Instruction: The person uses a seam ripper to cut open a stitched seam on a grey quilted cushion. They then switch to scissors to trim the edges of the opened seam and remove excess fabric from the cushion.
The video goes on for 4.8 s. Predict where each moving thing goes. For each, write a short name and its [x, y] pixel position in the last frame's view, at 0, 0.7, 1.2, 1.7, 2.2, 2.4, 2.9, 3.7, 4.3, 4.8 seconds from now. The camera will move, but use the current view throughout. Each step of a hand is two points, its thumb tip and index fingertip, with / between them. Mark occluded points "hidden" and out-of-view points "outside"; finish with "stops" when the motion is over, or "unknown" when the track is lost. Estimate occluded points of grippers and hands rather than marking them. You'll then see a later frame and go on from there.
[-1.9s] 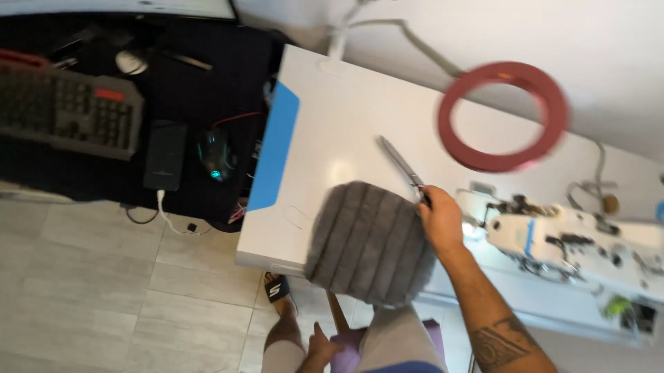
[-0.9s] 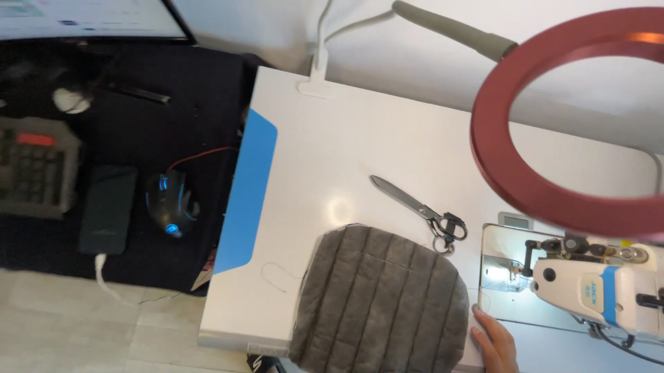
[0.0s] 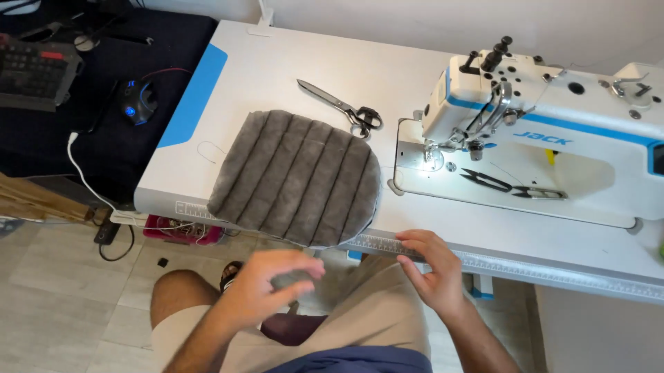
grey quilted cushion: [296, 178] [278, 174] [282, 188] [286, 191] [288, 194] [291, 202] [292, 203] [291, 205] stops
black thread snips: [486, 180] [483, 169] [421, 186] [328, 201] [332, 207] [330, 207] [338, 212] [338, 214] [366, 185] [348, 182]
left hand: [311, 284]/[322, 265] [271, 171]/[293, 158] [282, 206]/[285, 191] [330, 184]/[334, 178] [337, 190]/[335, 187] [335, 197]/[334, 200] [337, 213]/[337, 198] [340, 207]/[338, 197] [345, 188]/[338, 188] [343, 188]/[335, 187]
right hand: [398, 253]/[401, 244] [493, 187]/[498, 172] [429, 197]/[423, 191] [334, 214]/[338, 218] [342, 226]/[342, 232] [341, 226]/[341, 232] [345, 231]/[344, 234] [345, 232]/[344, 236] [383, 210]/[372, 200] [355, 198]/[367, 191]

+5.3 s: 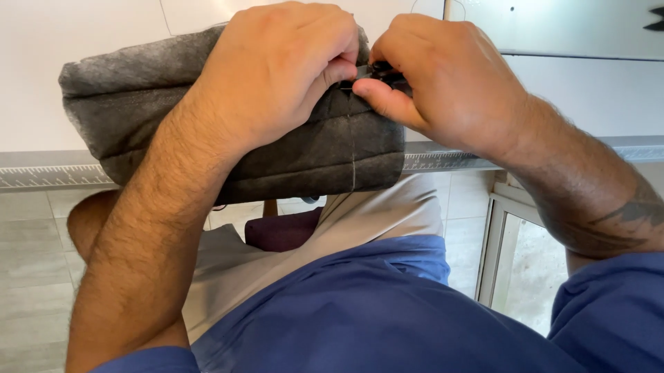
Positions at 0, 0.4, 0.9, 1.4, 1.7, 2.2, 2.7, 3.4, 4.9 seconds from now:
grey quilted cushion: [237, 116] [235, 115] [202, 102] [188, 90] [188, 90] [227, 134] [350, 132] [352, 127] [352, 119]
black thread snips: [380, 75] [385, 74] [500, 91] [500, 98] [491, 96] [479, 80] [331, 89] [331, 144] [346, 199]
left hand: [349, 62]/[338, 63] [344, 51]/[335, 58] outside [225, 254]/[245, 257] [221, 266]/[227, 270] [274, 180]/[224, 121] [305, 194]/[289, 165] [268, 130]/[263, 115] [272, 94]/[275, 98]
right hand: [359, 88]/[388, 74] [371, 80]/[395, 72] [507, 91]/[472, 87] [511, 100]/[472, 93] [491, 97]/[464, 87] [470, 86]/[458, 76] [305, 92]/[316, 81] [317, 167]/[330, 128] [334, 235]/[347, 181]

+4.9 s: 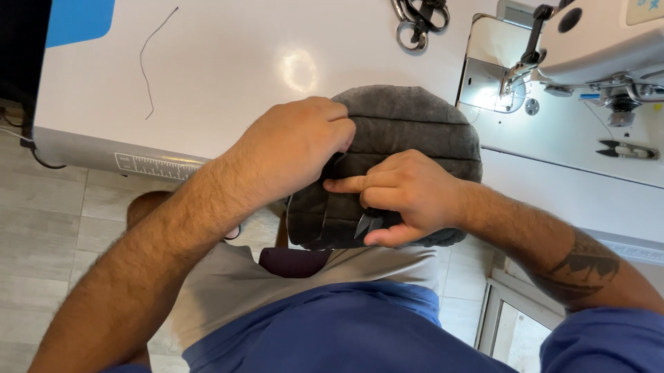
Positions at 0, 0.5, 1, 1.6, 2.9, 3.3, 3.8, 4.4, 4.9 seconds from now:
grey quilted cushion: [384, 168] [384, 167] [379, 171] [373, 167] [345, 210] [347, 207] [371, 198] [370, 198] [344, 199]
black thread snips: [371, 220] [384, 146] [373, 146] [371, 142] [449, 168] [432, 209] [412, 215] [412, 212] [518, 206]
left hand: [331, 142]/[333, 145] [336, 140]/[332, 143] [348, 137]/[336, 137] [345, 131]/[337, 135] [348, 174]/[358, 147] [396, 147]/[387, 152] [420, 170]/[407, 176] [422, 174]/[405, 179] [404, 122]/[396, 122]
right hand: [361, 240]/[373, 209] [368, 149]/[379, 138] [353, 151]/[371, 142] [347, 144]/[370, 144] [453, 161]/[433, 174] [449, 188]/[415, 212] [423, 195]/[398, 220] [421, 191]/[401, 220] [506, 203]/[511, 192]

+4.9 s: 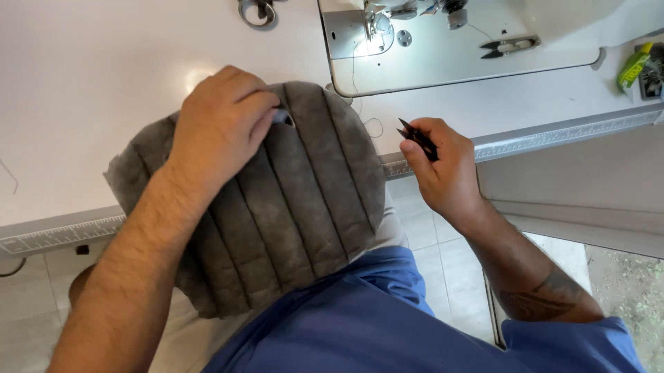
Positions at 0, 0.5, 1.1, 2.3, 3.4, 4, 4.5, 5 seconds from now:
grey quilted cushion: [254, 197] [252, 176] [238, 177] [236, 176] [291, 173] [285, 197] [289, 201] [203, 212]
black thread snips: [418, 140] [378, 161] [311, 123] [338, 148] [248, 214] [244, 229] [249, 229] [310, 229]
left hand: [275, 101]/[269, 105] [282, 119]/[280, 108] [274, 120]/[280, 136] [267, 117]/[273, 129] [177, 196]/[163, 170] [169, 208]/[174, 189] [181, 211]/[188, 193] [157, 167]/[161, 151]
right hand: [404, 142]/[410, 128] [369, 171]/[367, 154] [312, 136]/[344, 115] [323, 158]/[344, 137] [239, 196]/[236, 227] [236, 210]/[229, 238] [242, 211]/[240, 242] [304, 245]/[307, 223]

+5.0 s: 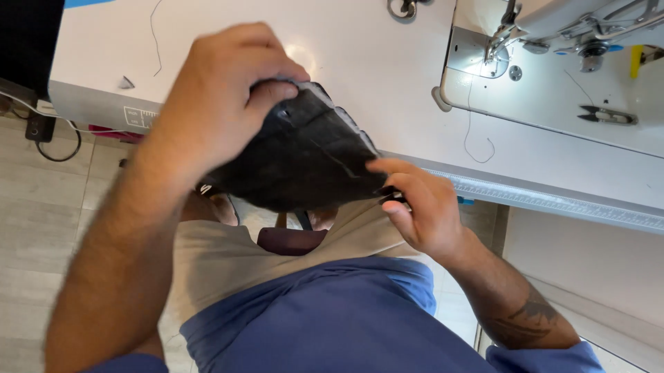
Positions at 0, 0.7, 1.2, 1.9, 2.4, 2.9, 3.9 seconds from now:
grey quilted cushion: [296, 150] [306, 96] [329, 111] [333, 112] [332, 109] [334, 109] [295, 57]
large metal scissors with black handles: [405, 8] [405, 8] hidden hidden hidden hidden outside
black thread snips: [392, 195] [437, 201] [424, 191] [429, 181] [425, 174] [417, 162] [547, 102]
left hand: [298, 88]/[309, 76] [401, 108]/[388, 96] [412, 154]/[404, 149] [415, 150]/[405, 151] [412, 150]/[407, 153] [412, 152]/[407, 154] outside
right hand: [389, 203]/[385, 191] [447, 184]/[420, 199] [434, 168]/[419, 195] [434, 157]/[427, 189] [427, 153]/[425, 186] [423, 152]/[431, 186] [534, 107]/[555, 91]

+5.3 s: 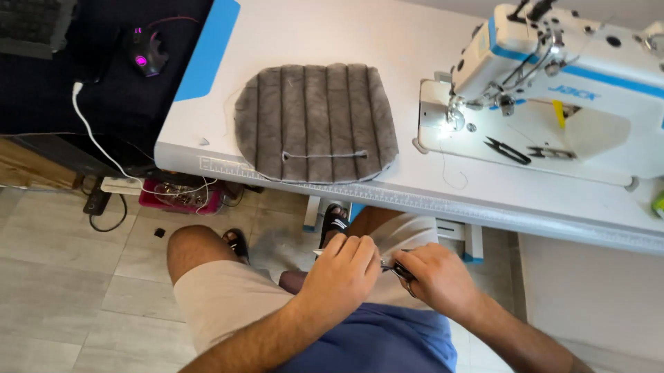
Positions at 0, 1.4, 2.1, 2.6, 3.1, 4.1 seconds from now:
large metal scissors with black handles: [382, 265] [446, 162] [376, 182] [375, 198] [358, 185] [361, 191]
left hand: [364, 259]/[369, 256] [282, 109]/[284, 136] [358, 156]/[352, 147] [365, 149]/[353, 152] [360, 160]/[351, 161] [360, 156]/[357, 154]
right hand: [407, 265]/[396, 258] [424, 170]/[442, 146] [388, 170]/[378, 162] [393, 185]/[381, 179] [376, 179]/[365, 169] [375, 185]/[370, 173]

